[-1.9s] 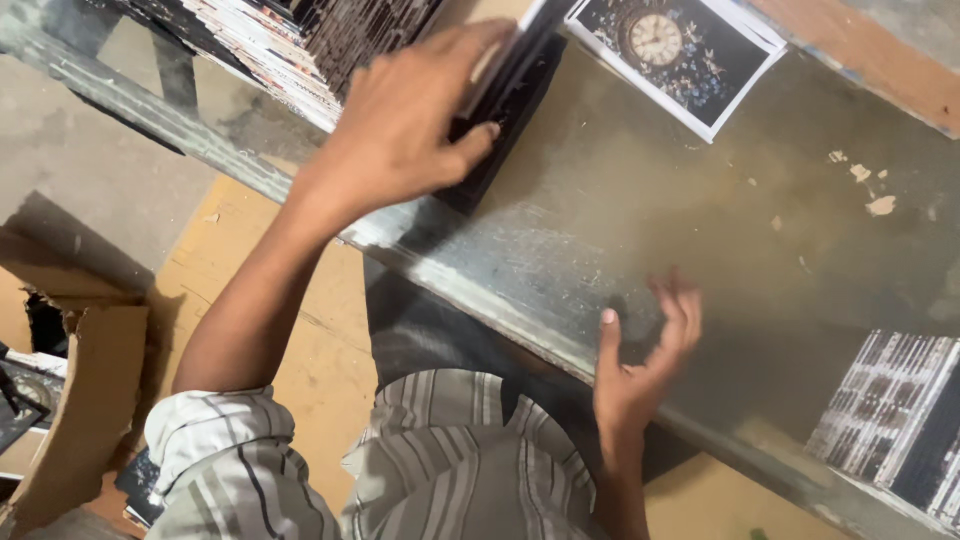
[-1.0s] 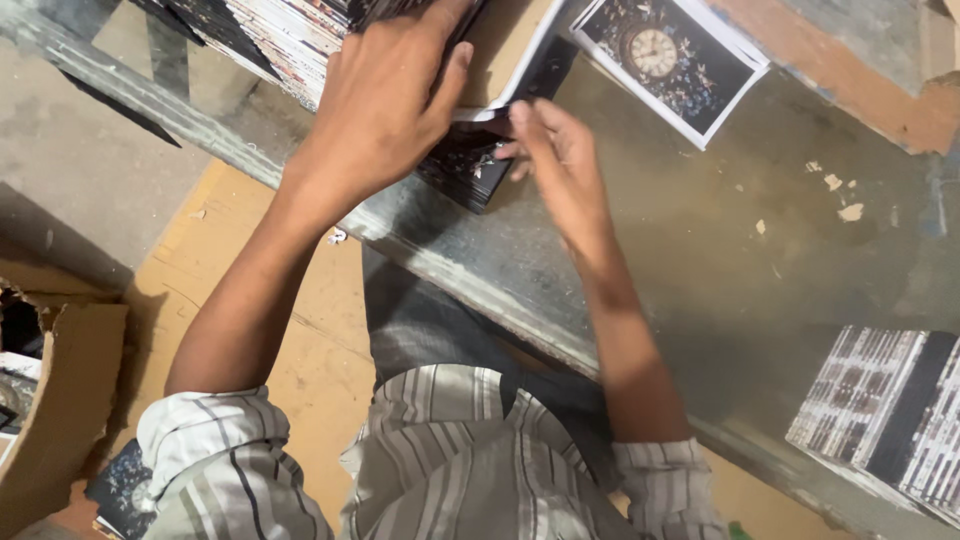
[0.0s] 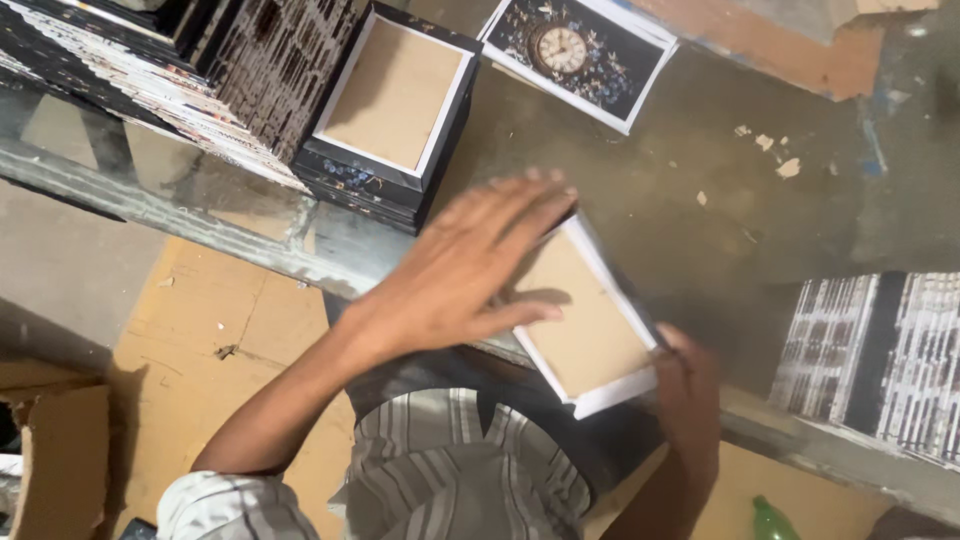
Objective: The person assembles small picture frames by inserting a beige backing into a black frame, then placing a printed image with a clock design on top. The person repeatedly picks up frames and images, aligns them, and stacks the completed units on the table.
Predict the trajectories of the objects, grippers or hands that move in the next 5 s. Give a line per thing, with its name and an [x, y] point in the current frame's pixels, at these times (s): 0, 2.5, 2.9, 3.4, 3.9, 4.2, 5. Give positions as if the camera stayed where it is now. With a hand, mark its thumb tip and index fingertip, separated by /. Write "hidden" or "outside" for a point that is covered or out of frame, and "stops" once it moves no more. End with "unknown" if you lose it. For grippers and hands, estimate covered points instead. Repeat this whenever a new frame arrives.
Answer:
black-edged beige board: [582, 312] hidden [607, 183] [549, 314] [547, 323] [543, 320] [549, 308]
left hand: [563, 297]/[559, 178] outside [538, 220]/[516, 173] [530, 274]/[550, 253] [535, 314]/[553, 260] [529, 311]/[551, 270] [623, 218]/[637, 198]
right hand: [667, 351]/[657, 330] [591, 327]/[597, 317] [669, 276]/[680, 228] [580, 305]/[601, 263] [562, 327]/[586, 266] [555, 331]/[568, 276] [561, 317]/[607, 279]

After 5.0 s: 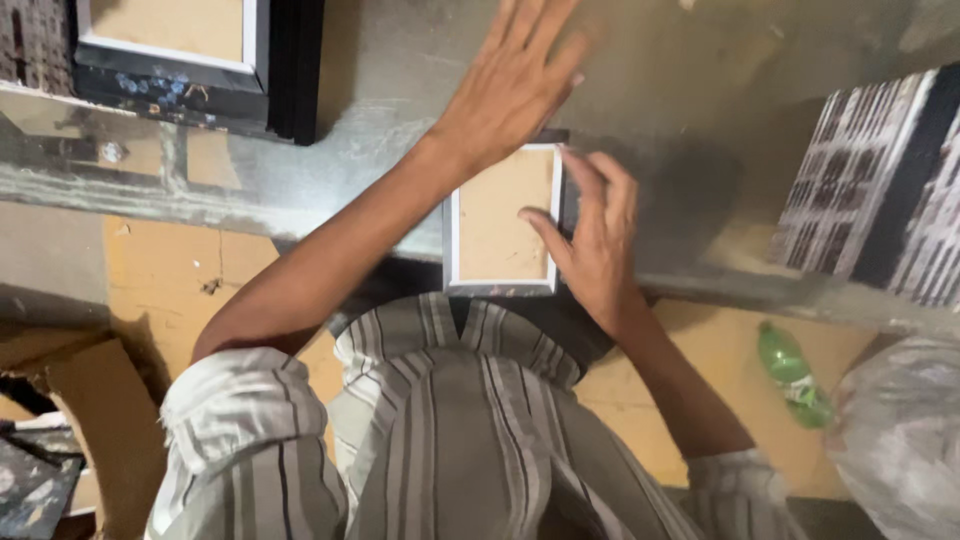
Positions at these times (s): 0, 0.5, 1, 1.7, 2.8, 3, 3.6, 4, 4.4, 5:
bunch of black-edged beige boards: [170, 25] [170, 25] [170, 25] outside outside outside outside outside outside outside
black-edged beige board: [506, 214] [493, 228] [479, 228] [548, 182] [247, 7] [239, 3] outside outside outside outside
left hand: [566, 74]/[578, 39] [612, 124]/[649, 93] [502, 158]/[489, 141] [281, 79]/outside outside outside outside outside outside [112, 36]/outside
right hand: [524, 220]/[565, 160] [511, 222]/[624, 155] [476, 279]/[581, 175] [575, 213]/[577, 185] [297, 61]/outside [291, 51]/outside [417, 56]/outside [480, 55]/outside [511, 22]/outside [289, 35]/outside

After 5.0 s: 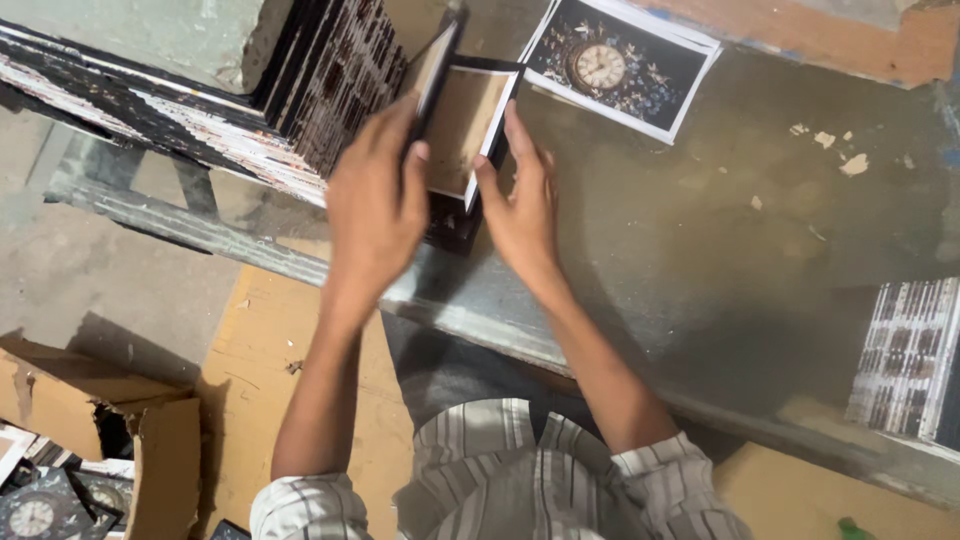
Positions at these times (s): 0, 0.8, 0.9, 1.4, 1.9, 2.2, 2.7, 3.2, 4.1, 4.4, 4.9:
bunch of black-edged beige boards: [430, 87] [451, 141] [456, 148] [473, 231] [594, 267] [594, 260] [587, 266] [584, 262] [430, 126] [451, 96] [451, 96]
left hand: [423, 150]/[412, 100] [450, 220]/[400, 208] [459, 215]/[411, 207] [450, 275]/[437, 254] [536, 280]/[544, 218] [538, 267]/[540, 225] [592, 293]/[630, 266] [569, 276]/[595, 233] [392, 196]/[393, 217] [412, 181]/[401, 228] [641, 135]/[646, 123]
right hand: [484, 167]/[515, 112] [455, 117]/[487, 73] [457, 129]/[489, 80] [503, 236]/[563, 170] [600, 310]/[654, 264] [587, 297]/[650, 264] [583, 315]/[611, 286] [586, 310]/[618, 276] [464, 100]/[463, 78] [535, 113]/[544, 79] [677, 269]/[688, 246]

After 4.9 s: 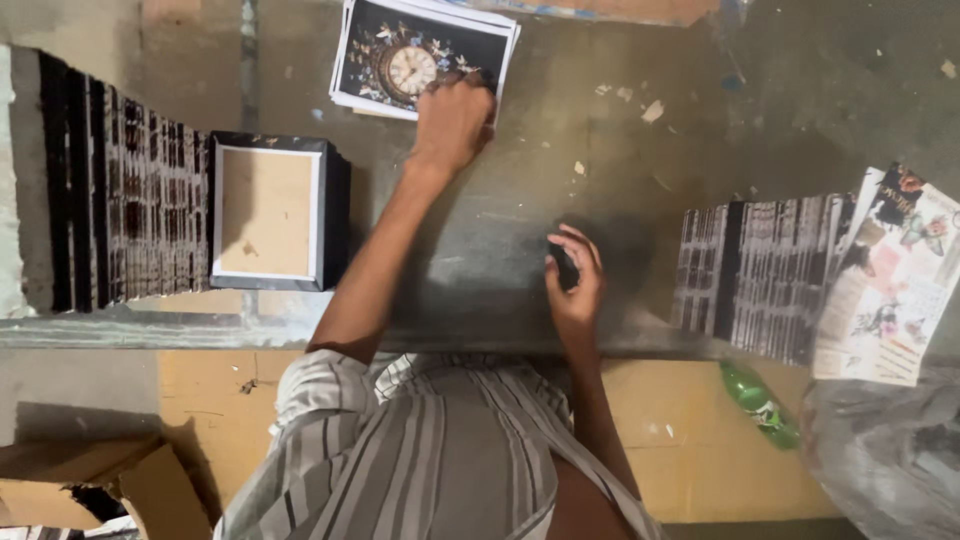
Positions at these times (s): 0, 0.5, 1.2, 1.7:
clock print with beige backing and white margins: [425, 63] [424, 105] [440, 259] [481, 274]
left hand: [482, 132]/[483, 119] [469, 121]/[463, 115] [324, 188]/[314, 201] [448, 266]/[467, 235]
right hand: [550, 261]/[553, 239] [494, 224]/[517, 172] [495, 282]/[490, 266] [519, 263]/[520, 234]

